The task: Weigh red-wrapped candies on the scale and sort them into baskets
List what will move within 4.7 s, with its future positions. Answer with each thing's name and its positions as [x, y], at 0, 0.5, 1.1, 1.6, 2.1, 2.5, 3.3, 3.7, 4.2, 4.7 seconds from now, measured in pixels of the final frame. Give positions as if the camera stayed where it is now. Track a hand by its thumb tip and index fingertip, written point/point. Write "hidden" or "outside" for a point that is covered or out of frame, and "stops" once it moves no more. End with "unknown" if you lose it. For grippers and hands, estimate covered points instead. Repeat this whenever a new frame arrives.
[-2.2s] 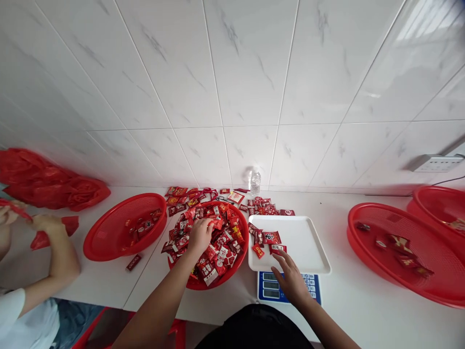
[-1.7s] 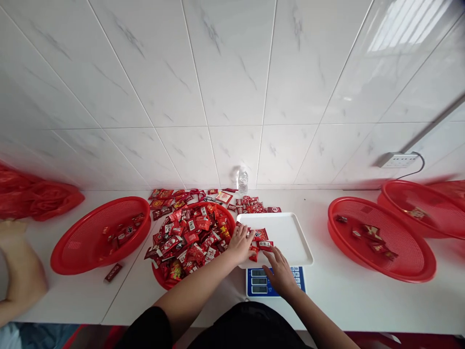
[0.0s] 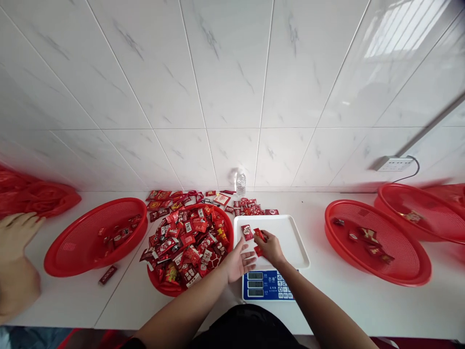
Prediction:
handful of red-wrapped candies: [259, 238] [247, 253] [233, 263] [231, 253] [254, 258] [277, 263] [283, 262] [268, 264] [253, 267] [260, 269]
left hand: [243, 236]/[251, 245] [242, 240]/[254, 247] [228, 243]/[238, 247] [227, 237]/[233, 239] [274, 256]/[271, 235] [286, 269]/[284, 240] [287, 271]/[290, 247] [240, 254]/[239, 238] [243, 260]/[246, 255] [252, 260]/[255, 260]
right hand: [255, 234]/[253, 237] [242, 259]/[245, 233] [252, 236]/[246, 228] [252, 246]/[247, 239] [271, 238]/[252, 235] [280, 246]/[264, 243] [283, 248]/[274, 246] [273, 251]/[266, 251] [258, 251]/[250, 253] [263, 253]/[255, 255]

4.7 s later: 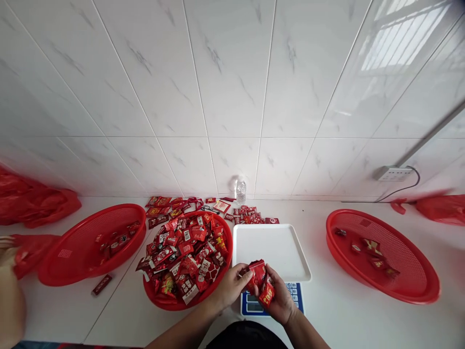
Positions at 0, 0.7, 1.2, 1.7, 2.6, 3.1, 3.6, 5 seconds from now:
handful of red-wrapped candies: [260, 282] [273, 272] [279, 287] [275, 302] [269, 306] [265, 305] [270, 305] [378, 267]
left hand: [253, 272]/[255, 272] [254, 290]/[251, 295] unknown
right hand: [264, 264]/[256, 266] [275, 258]/[268, 259] [281, 275]/[274, 277] [274, 285]/[268, 289] [267, 283]/[254, 291] [270, 286]/[255, 292] [276, 286]/[259, 290] unknown

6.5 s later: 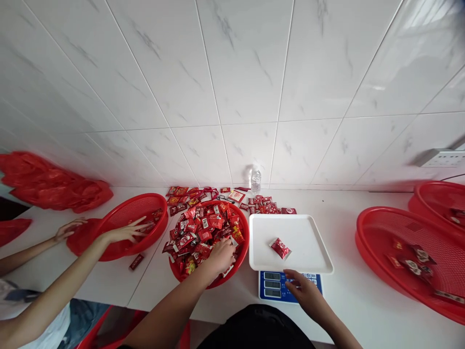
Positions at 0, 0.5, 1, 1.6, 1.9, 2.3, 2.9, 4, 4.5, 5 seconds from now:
handful of red-wrapped candies: [280, 248] [280, 248] [280, 248] [273, 240] [271, 243] [271, 243] [271, 243] [271, 243] [271, 243] [277, 242]
left hand: [233, 258]/[234, 259] [248, 230]/[249, 230] [241, 236]/[240, 237] [276, 259]/[277, 249] [241, 241]/[245, 240] [229, 260]/[232, 257] [225, 249]/[224, 244] [222, 234]/[224, 227] [255, 243]/[252, 237] [269, 241]/[274, 239]
right hand: [288, 282]/[284, 272] [287, 281]/[282, 272] [288, 282]/[283, 272] [281, 259]/[274, 242] [283, 265]/[277, 248] [289, 281]/[282, 269] [289, 282]/[283, 272] [286, 287]/[279, 278] [283, 284]/[276, 276] [289, 286]/[281, 274]

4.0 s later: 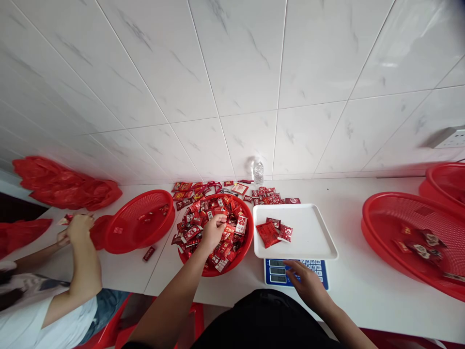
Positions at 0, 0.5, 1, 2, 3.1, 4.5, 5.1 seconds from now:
handful of red-wrapped candies: [273, 232] [273, 232] [279, 230] [275, 233] [273, 233] [269, 238] [265, 242]
left hand: [225, 224]/[227, 218] [258, 232]/[255, 226] [272, 230]/[276, 228] [280, 249]/[276, 226] [269, 238]/[266, 244] [262, 243]/[273, 251] [259, 249]/[261, 249]
right hand: [289, 272]/[282, 263] [286, 269]/[279, 262] [292, 270]/[284, 260] [285, 250]/[281, 231] [290, 249]/[286, 246] [271, 276]/[261, 259] [278, 248]/[274, 242]

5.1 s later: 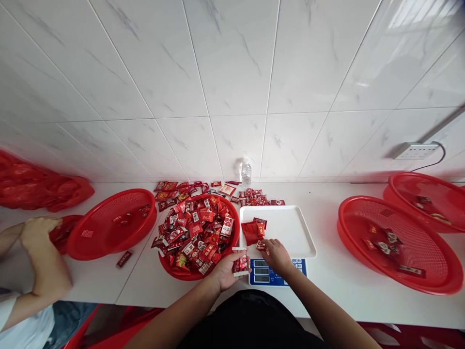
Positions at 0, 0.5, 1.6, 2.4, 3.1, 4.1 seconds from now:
handful of red-wrapped candies: [250, 244] [244, 242] [249, 256] [245, 250] [243, 256] [148, 237]
left hand: [244, 252]/[246, 252] [239, 247]/[240, 248] [251, 247]/[253, 248] [243, 246]/[246, 248] [245, 250]/[250, 250] [136, 229]/[137, 227]
right hand: [263, 250]/[259, 245] [255, 234]/[258, 222] [253, 251]/[250, 238] [256, 242]/[255, 233] [251, 251]/[241, 242] [244, 266]/[247, 246]

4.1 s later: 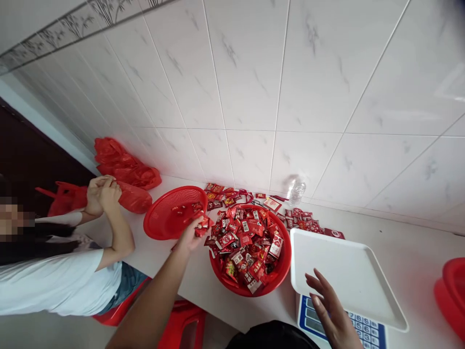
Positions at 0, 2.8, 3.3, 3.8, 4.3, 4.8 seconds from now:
handful of red-wrapped candies: [202, 227] [178, 222] stops
red candy packet with gold lettering: hidden hidden hidden [272, 263] [345, 289] [345, 289]

